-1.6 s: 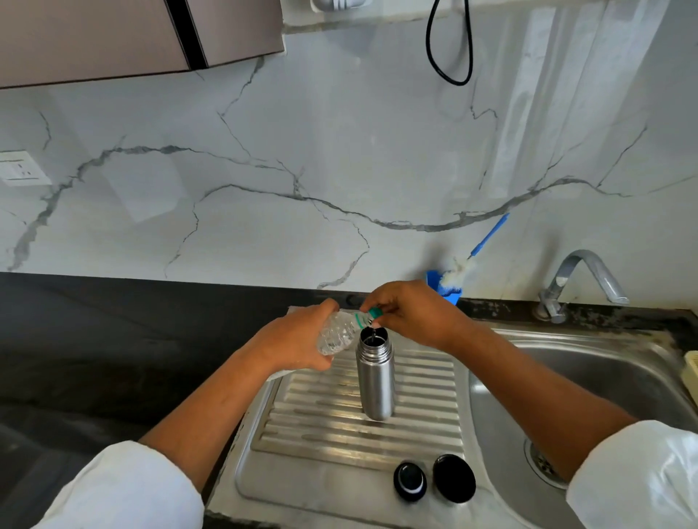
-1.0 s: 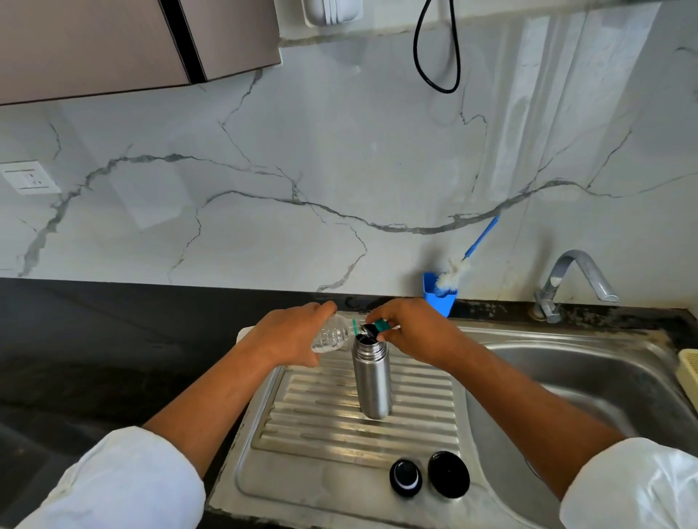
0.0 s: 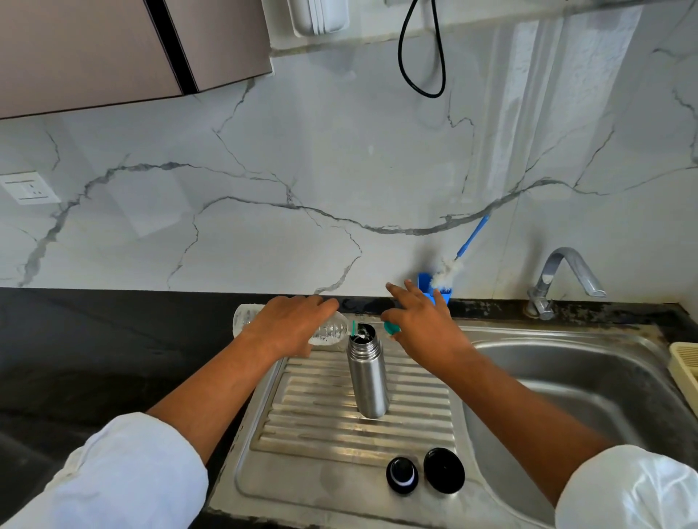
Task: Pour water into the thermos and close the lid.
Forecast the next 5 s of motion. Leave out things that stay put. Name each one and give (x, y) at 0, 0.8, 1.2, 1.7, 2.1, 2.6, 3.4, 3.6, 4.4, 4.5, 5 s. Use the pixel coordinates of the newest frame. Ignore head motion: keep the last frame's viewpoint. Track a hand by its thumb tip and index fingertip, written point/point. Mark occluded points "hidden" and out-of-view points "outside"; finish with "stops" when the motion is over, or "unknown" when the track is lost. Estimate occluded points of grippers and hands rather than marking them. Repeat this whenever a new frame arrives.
clear plastic water bottle: (290, 324) (291, 317) (291, 314) (293, 314) (296, 313) (295, 311) (293, 309) (294, 307) (293, 303) (294, 302) (302, 284)
green bottle cap: (392, 327) (393, 333) (392, 334) (400, 332) stops
left hand: (305, 342)/(329, 305) (303, 328)/(334, 297) (303, 326)/(336, 297) (305, 327)/(337, 296) (308, 326)/(340, 295) (309, 323)/(340, 293) (305, 320)/(337, 292) (305, 320)/(337, 291) (301, 310)/(338, 291) (302, 307)/(339, 291) (305, 299)/(343, 289)
right hand: (399, 332)/(380, 311) (391, 337)/(389, 320) (384, 336)/(394, 324) (399, 321)/(395, 331) (403, 321)/(398, 333) stops

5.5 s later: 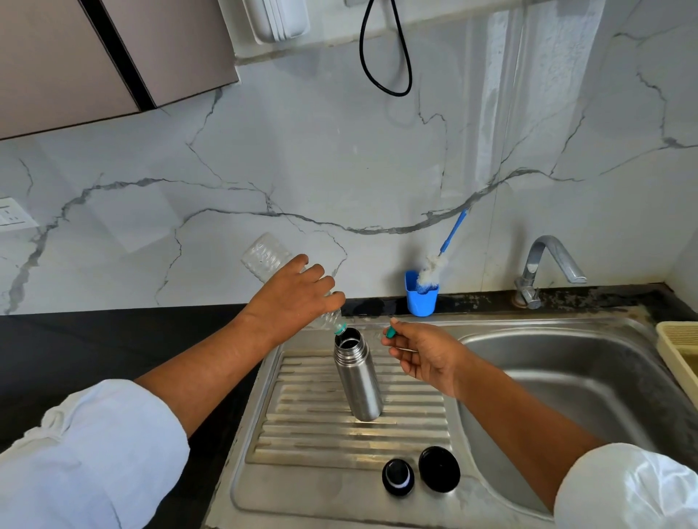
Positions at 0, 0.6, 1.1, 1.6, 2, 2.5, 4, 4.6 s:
clear plastic water bottle: (292, 284) (290, 285) (288, 315) (287, 312) (298, 307) (293, 286) (345, 282) (342, 282)
green bottle cap: (390, 333) (389, 334) (367, 308) (324, 289) (325, 281) (339, 278) (340, 254) (336, 254)
left hand: (279, 312)/(321, 299) (288, 314)/(329, 294) (310, 331)/(303, 286) (311, 329)/(306, 283) (316, 328)/(315, 285) (321, 304)/(319, 264) (354, 284)/(331, 267) (321, 345)/(318, 324)
right hand: (390, 323)/(384, 334) (389, 324)/(383, 334) (365, 322)/(363, 302) (342, 295)/(323, 279) (324, 287)/(327, 278) (335, 265)/(341, 281) (386, 338)/(386, 303) (387, 361)/(391, 334)

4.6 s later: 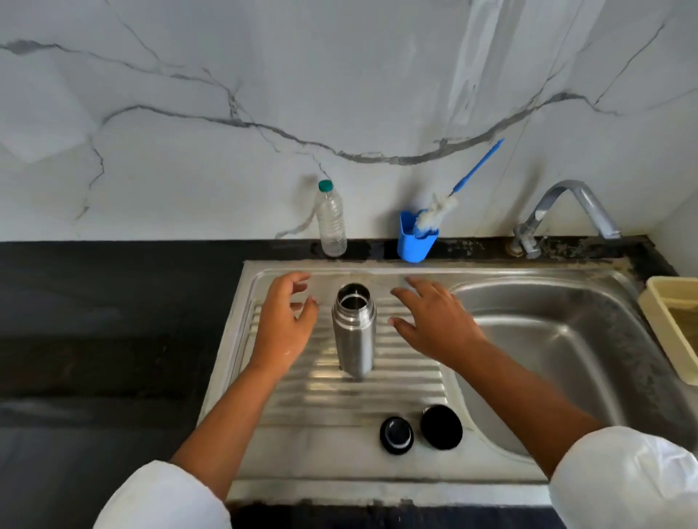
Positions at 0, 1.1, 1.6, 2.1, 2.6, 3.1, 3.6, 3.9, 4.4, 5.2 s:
black thermos stopper: (396, 434) (409, 345) (355, 283) (350, 294) stops
left hand: (313, 300)/(309, 276) (346, 383)/(323, 337) (374, 331)/(340, 283) (373, 332)/(340, 287) (376, 328)/(340, 287) (379, 334)/(340, 289) (375, 330)/(340, 290) (376, 332)/(352, 293) (375, 329)/(351, 295) (376, 330)/(357, 299)
right hand: (391, 319)/(393, 287) (404, 373)/(405, 328) (361, 302)/(347, 260) (365, 304)/(333, 286) (357, 306)/(334, 286) (357, 305)/(331, 298) (356, 316)/(339, 294) (356, 315)/(334, 297) (349, 316)/(347, 290) (347, 313)/(345, 281)

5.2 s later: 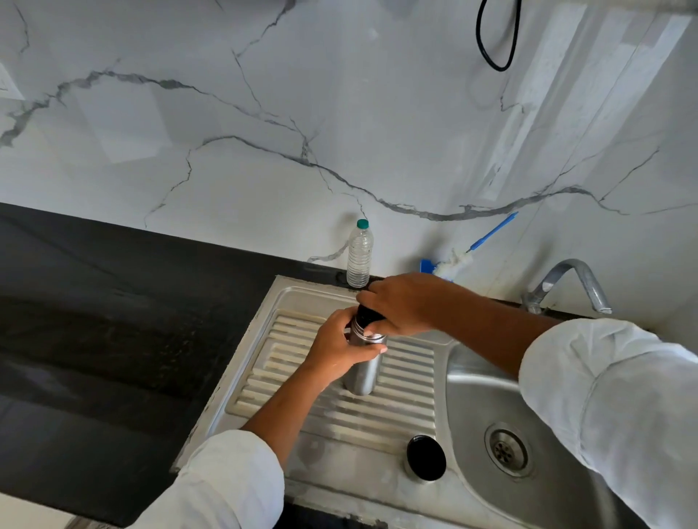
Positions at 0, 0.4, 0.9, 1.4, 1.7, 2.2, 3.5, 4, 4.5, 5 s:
steel thermos cup lid with black interior: (425, 459) (425, 459) (425, 459) (425, 459) (425, 459) (425, 459) (380, 308) (373, 319) stops
left hand: (384, 349)/(373, 318) (389, 350)/(370, 318) (391, 351)/(368, 319) (389, 351)/(365, 324) (392, 351)/(371, 322) (384, 373)/(350, 317) (384, 355)/(367, 317) (385, 355)/(365, 320) stops
right hand: (364, 325)/(366, 300) (352, 292)/(386, 311) (356, 302)/(384, 312) (362, 323)/(367, 304) (350, 310)/(372, 305) (385, 389)/(411, 364) (380, 323)/(368, 281) (350, 313)/(376, 301) (373, 329)/(354, 304) (373, 344)/(351, 305)

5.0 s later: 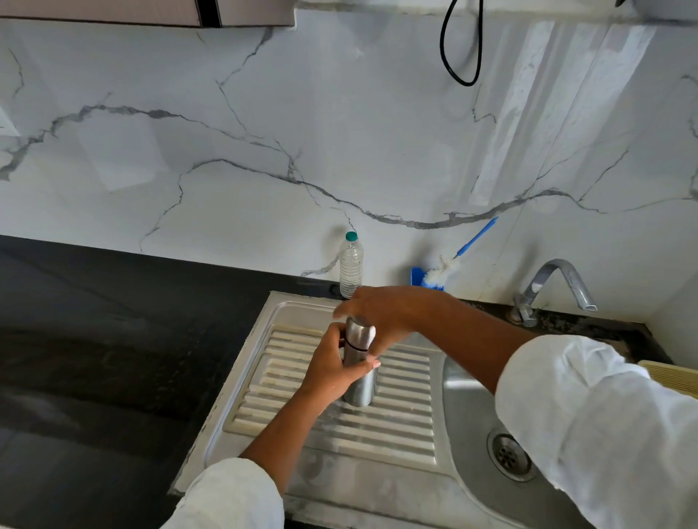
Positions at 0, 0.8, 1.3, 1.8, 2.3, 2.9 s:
steel thermos cup lid with black interior: (360, 333) (364, 327) (365, 327) (369, 323) (360, 324) (333, 324)
stainless steel thermos body: (359, 370) (363, 366) (364, 366) (365, 366) (360, 366) (334, 367)
left hand: (378, 363)/(356, 333) (380, 368)/(357, 327) (380, 362)/(362, 330) (380, 366)/(361, 330) (370, 368)/(354, 336) (344, 371)/(324, 333)
right hand: (364, 354)/(340, 316) (343, 319)/(375, 316) (349, 311)/(369, 329) (355, 303)/(380, 328) (350, 353)/(358, 318) (321, 356)/(335, 313)

